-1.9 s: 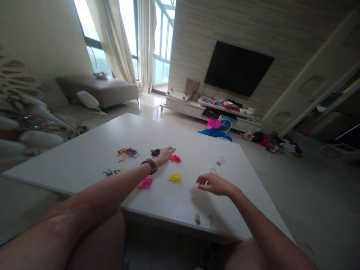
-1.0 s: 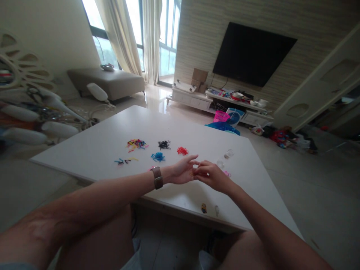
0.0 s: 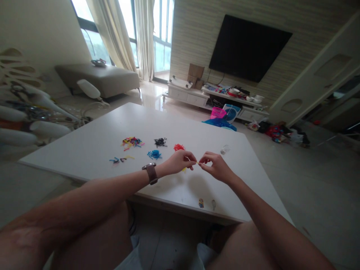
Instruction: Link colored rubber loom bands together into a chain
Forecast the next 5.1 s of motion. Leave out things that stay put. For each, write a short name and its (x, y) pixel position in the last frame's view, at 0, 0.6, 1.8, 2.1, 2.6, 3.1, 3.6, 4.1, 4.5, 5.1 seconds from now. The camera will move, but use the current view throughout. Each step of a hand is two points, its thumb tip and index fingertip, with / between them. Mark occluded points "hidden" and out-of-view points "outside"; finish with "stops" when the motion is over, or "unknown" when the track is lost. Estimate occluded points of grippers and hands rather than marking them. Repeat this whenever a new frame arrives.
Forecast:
yellow loom band: (197, 163) (197, 162) (181, 160) hidden hidden hidden hidden hidden hidden hidden
yellow loom band: (130, 157) (130, 157) (130, 157) (130, 157) (130, 157) (130, 157) (128, 157) (129, 158) (133, 156) (184, 169)
left hand: (197, 163)/(196, 164) (197, 163)/(195, 164) (181, 159)/(180, 161) (174, 148)/(171, 151) (129, 150)/(127, 149) (122, 161)/(121, 160) (125, 156)/(125, 154) (126, 159)/(126, 158) (136, 155)/(135, 153) (185, 171)/(184, 169)
right hand: (200, 164)/(200, 166) (199, 163)/(200, 166) (207, 161)/(207, 163) (207, 162)/(207, 165) (208, 164)/(209, 167) (202, 165)/(203, 168) (202, 165)/(204, 168) (202, 166)/(203, 169) (201, 167)/(202, 170) (190, 172)/(190, 173)

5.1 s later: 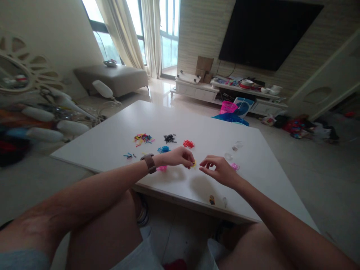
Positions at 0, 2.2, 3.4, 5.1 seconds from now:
left hand: (195, 167)/(194, 165) (195, 152)/(194, 153) (205, 160)/(202, 160) (203, 157)/(200, 159)
right hand: (200, 169)/(200, 170) (215, 157)/(216, 159) (208, 160)/(209, 163) (209, 159)/(209, 162)

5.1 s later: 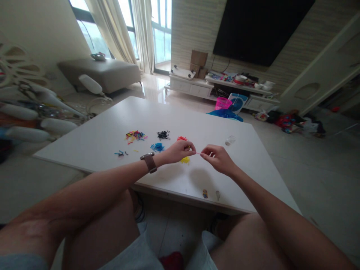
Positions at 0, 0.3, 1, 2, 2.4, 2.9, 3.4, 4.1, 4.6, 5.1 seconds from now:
pink loom band: (198, 153) (197, 151) (155, 158) hidden hidden hidden hidden hidden hidden hidden
black loom band: hidden hidden hidden hidden hidden (194, 161) (197, 158) (198, 155) stops
right hand: (202, 154)/(202, 157) (203, 152)/(204, 155) (205, 155)/(204, 158) (195, 164)/(194, 164) (196, 163)/(193, 164) (194, 164)/(191, 165) (200, 158)/(199, 160) (202, 155)/(200, 156) (200, 156)/(199, 157) (202, 153)/(202, 155)

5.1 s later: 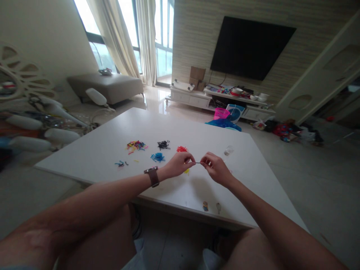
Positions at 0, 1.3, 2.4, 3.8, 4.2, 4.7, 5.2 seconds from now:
black loom band: (198, 163) (163, 144) hidden hidden hidden hidden hidden
left hand: (195, 164)/(194, 165) (164, 144)/(163, 145) (197, 168)/(200, 164) (189, 155)/(189, 157) (189, 155)/(189, 156) (188, 155)/(188, 157) (192, 161)/(192, 162)
right hand: (202, 163)/(202, 166) (209, 160)/(208, 162) (196, 168)/(195, 168) (206, 159)/(206, 161) (206, 159)/(206, 160) (207, 159)/(207, 161) (198, 162)/(198, 162)

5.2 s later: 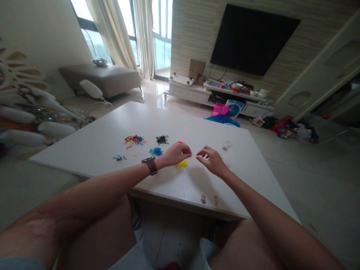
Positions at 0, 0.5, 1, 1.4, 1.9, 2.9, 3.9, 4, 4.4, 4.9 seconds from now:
yellow loom band: (194, 155) (193, 156) (202, 151) (196, 155) (193, 155) hidden hidden hidden hidden hidden
left hand: (191, 155)/(190, 157) (191, 156)/(190, 157) (183, 147)/(184, 148) (192, 158)/(193, 156) (187, 155)/(188, 156) (171, 144)/(171, 146) (135, 141)/(133, 142) (135, 141)/(133, 141) (134, 141)/(133, 141) (131, 143)/(133, 142)
right hand: (197, 157)/(197, 157) (196, 157)/(196, 158) (204, 152)/(206, 154) (199, 156)/(200, 159) (197, 157)/(197, 157) (202, 158)/(200, 158) (201, 160)/(201, 163) stops

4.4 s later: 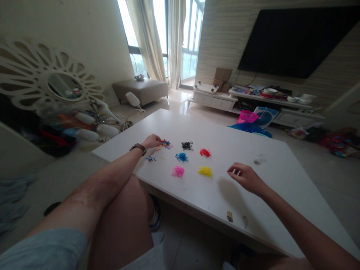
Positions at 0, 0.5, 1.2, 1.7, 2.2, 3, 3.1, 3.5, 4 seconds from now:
red loom band: hidden hidden hidden hidden (171, 143) (223, 170) (224, 170) (223, 170) (227, 167)
left hand: (162, 144)/(161, 144) (160, 146)/(162, 145) (165, 147)/(166, 145) (166, 147)/(166, 146) (175, 143)/(171, 142) (225, 173)/(221, 173) (225, 173)/(223, 173) (217, 174)/(221, 172) (224, 172)/(223, 168)
right hand: (229, 172)/(228, 175) (229, 172)/(228, 175) (236, 163)/(237, 151) (234, 165)/(233, 154) (233, 168)/(230, 162) (226, 173)/(221, 171) (226, 172)/(223, 172) (228, 169)/(228, 172) (230, 166)/(230, 169)

